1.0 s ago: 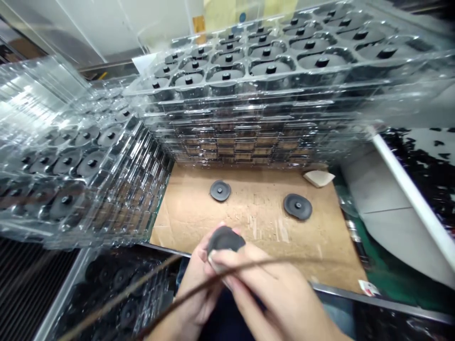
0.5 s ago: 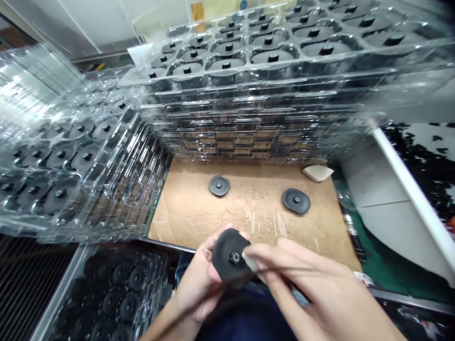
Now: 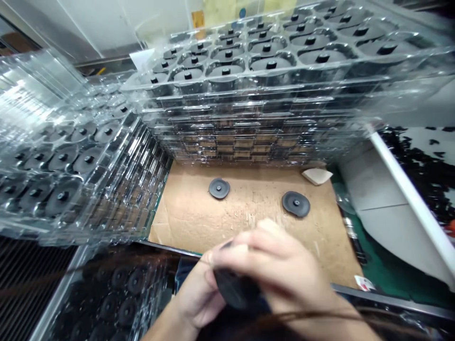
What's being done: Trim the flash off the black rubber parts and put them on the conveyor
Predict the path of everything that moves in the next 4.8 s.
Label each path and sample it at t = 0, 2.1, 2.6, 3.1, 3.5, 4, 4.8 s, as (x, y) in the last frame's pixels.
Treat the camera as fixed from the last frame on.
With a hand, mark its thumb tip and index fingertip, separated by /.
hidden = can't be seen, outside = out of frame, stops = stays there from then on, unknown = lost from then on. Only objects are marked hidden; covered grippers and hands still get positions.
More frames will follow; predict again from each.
black oval rubber part: (237, 279) hidden (236, 271) (223, 262) (237, 268) (228, 288) (248, 297)
cream wedge-shaped sponge: hidden (226, 269) (254, 223) (243, 228) stops
right hand: (246, 254)/(223, 254) (255, 287)/(226, 279) (256, 219)/(243, 215) (250, 244)/(237, 242) (259, 255)/(249, 252) (240, 299)/(236, 289) (268, 245)/(262, 242)

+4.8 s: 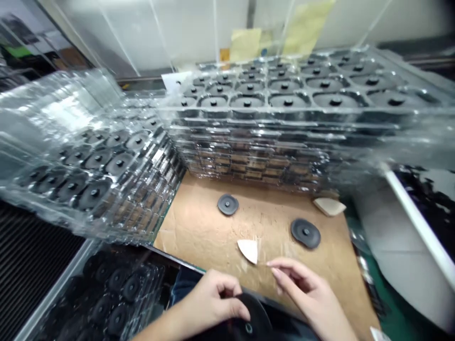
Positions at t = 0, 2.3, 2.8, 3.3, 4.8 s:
black oval rubber part: hidden hidden outside (235, 306) (212, 242)
cream wedge-shaped sponge: (249, 250) (249, 250) (249, 250) (249, 250) (224, 238)

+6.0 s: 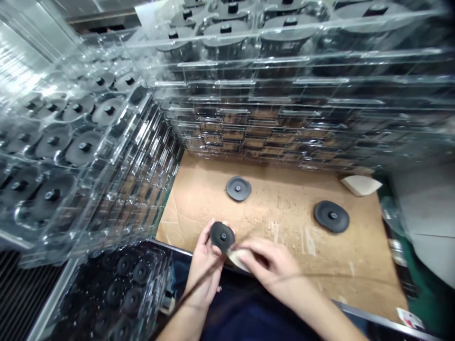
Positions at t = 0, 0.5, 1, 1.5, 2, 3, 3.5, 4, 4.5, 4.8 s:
black oval rubber part: (223, 237) (235, 256) (251, 295) (264, 305) (244, 265) (250, 297) (249, 305) (280, 337) (262, 319) (264, 313)
cream wedge-shaped sponge: (239, 258) (232, 273) (256, 297) (301, 333) (284, 259) (293, 326) outside (318, 289) outside outside
left hand: (218, 243)/(212, 220) (233, 265)/(230, 236) (253, 291)/(248, 249) (272, 311)/(264, 263) (232, 274)/(231, 231) (240, 298)/(248, 260) (236, 302)/(245, 261) outside/(274, 286) (266, 330)/(254, 265) (268, 332)/(254, 263)
right hand: (241, 251)/(232, 251) (252, 281)/(230, 265) (265, 303)/(240, 290) (309, 324)/(286, 322) (277, 263)/(277, 241) (296, 328)/(272, 313) (299, 335)/(274, 317) (318, 315)/(295, 290) outside/(286, 326) outside/(286, 328)

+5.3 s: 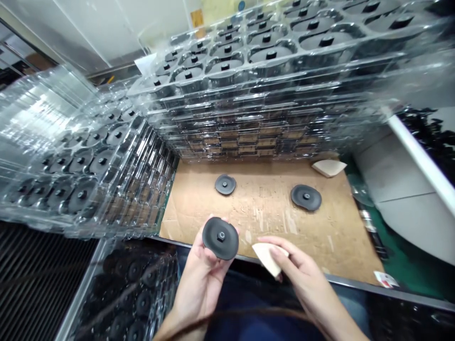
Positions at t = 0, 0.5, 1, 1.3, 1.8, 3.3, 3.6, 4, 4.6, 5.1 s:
black oval rubber part: (220, 238) (225, 248) (224, 242) (226, 248) (222, 235) (242, 281) (234, 254) (233, 246) (230, 245) (237, 264)
cream wedge-shaped sponge: (269, 257) (244, 245) (277, 252) (244, 265) (265, 247) hidden (262, 248) (270, 252) (224, 266) (238, 235)
left hand: (212, 247)/(212, 218) (221, 254)/(216, 222) (220, 247)/(214, 218) (224, 253)/(219, 223) (214, 239)/(211, 213) (234, 275)/(247, 238) (223, 262)/(227, 226) (220, 245)/(226, 223) (234, 253)/(231, 227) (232, 258)/(248, 243)
right hand: (268, 247)/(256, 244) (251, 251)/(234, 244) (274, 243)/(263, 236) (249, 253)/(233, 247) (264, 242)/(255, 236) (244, 259)/(221, 253) (264, 241)/(252, 233) (271, 248)/(259, 238) (243, 261)/(223, 250) (251, 239)/(230, 237)

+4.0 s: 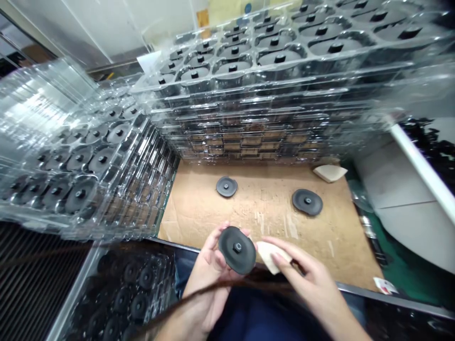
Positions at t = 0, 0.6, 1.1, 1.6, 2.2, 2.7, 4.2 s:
black oval rubber part: (237, 250) (234, 249) (243, 269) (246, 267) (254, 300) (243, 282) (241, 264)
cream wedge-shaped sponge: (272, 256) (230, 272) (243, 239) (272, 266) (260, 285) hidden (267, 257)
left hand: (224, 249)/(229, 226) (238, 257)/(234, 230) (238, 263)/(253, 247) (236, 274)/(245, 239) (269, 293)/(283, 297) (248, 277)/(254, 261) (244, 290)/(231, 231)
right hand: (273, 252)/(261, 242) (249, 267)/(228, 255) (257, 244)/(235, 241) (269, 258)/(258, 249) (256, 289)/(249, 300) (260, 275)/(228, 263) (290, 274)/(266, 252)

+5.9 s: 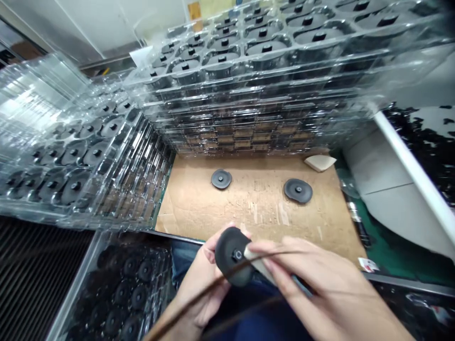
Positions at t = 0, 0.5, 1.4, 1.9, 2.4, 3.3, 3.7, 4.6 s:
black oval rubber part: (235, 256) (238, 264) (242, 281) (236, 263) (232, 244) (230, 249) (234, 247) (235, 262)
cream wedge-shaped sponge: (260, 263) (253, 261) (239, 257) (239, 249) (277, 249) (276, 242) (286, 239) (226, 252)
right hand: (264, 264)/(239, 251) (252, 266)/(234, 274) (242, 266)/(231, 277) (259, 264)/(234, 265) (274, 247)/(259, 230) (275, 241)/(266, 226) (273, 247)/(261, 220) (248, 250)/(222, 258)

